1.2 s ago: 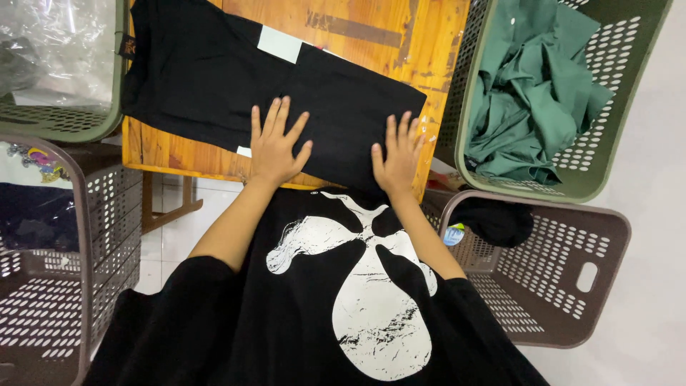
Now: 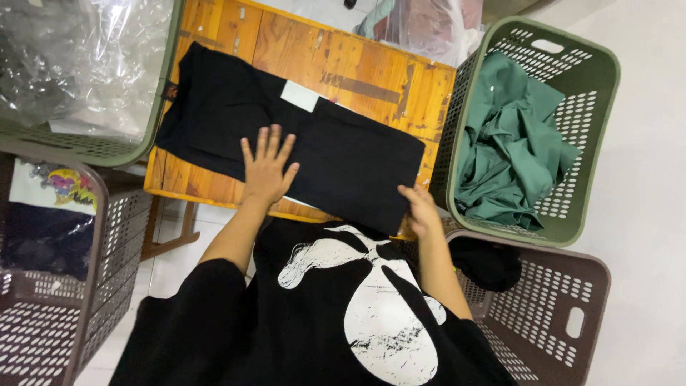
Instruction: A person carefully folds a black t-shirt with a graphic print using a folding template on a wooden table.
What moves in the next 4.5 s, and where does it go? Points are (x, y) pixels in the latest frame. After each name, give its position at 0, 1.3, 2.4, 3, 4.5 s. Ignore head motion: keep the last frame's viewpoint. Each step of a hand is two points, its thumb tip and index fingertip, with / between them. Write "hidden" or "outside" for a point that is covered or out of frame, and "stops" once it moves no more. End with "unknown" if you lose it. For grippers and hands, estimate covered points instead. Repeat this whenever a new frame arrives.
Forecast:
black t-shirt with graphic print and hang tag: (292, 137) (325, 151) stops
left hand: (299, 165)/(295, 137) (292, 152)/(287, 127) (260, 161)/(264, 138) (294, 130)/(295, 102) (288, 181)/(272, 173)
right hand: (397, 185)/(398, 177) (343, 186)/(358, 163) (349, 182)/(358, 160) (340, 178)/(342, 158) (286, 212)/(292, 171)

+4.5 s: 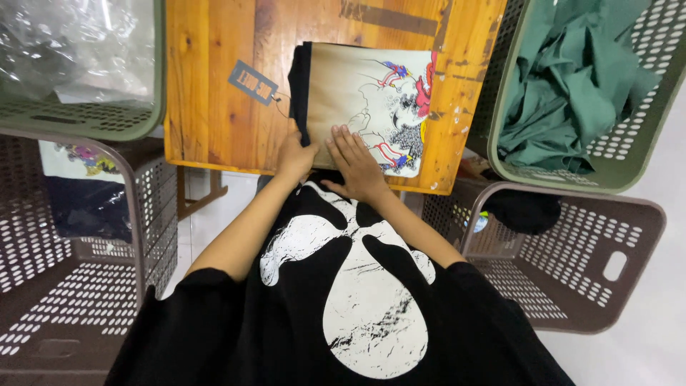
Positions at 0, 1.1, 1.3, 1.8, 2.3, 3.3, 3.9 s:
black t-shirt with graphic print and hang tag: (362, 109) (351, 111) (346, 93) (341, 118) (341, 112) (337, 102) (343, 107)
left hand: (320, 147)/(302, 138) (295, 60)/(279, 42) (293, 88)/(274, 84) (287, 146)/(281, 143) (272, 73)/(271, 77) (297, 90)/(291, 56) (308, 158)/(291, 145)
right hand: (321, 181)/(325, 139) (410, 67)/(423, 65) (397, 117)/(411, 114) (387, 153)/(400, 150) (399, 101)/(399, 105) (394, 96)/(409, 74) (384, 145)/(404, 132)

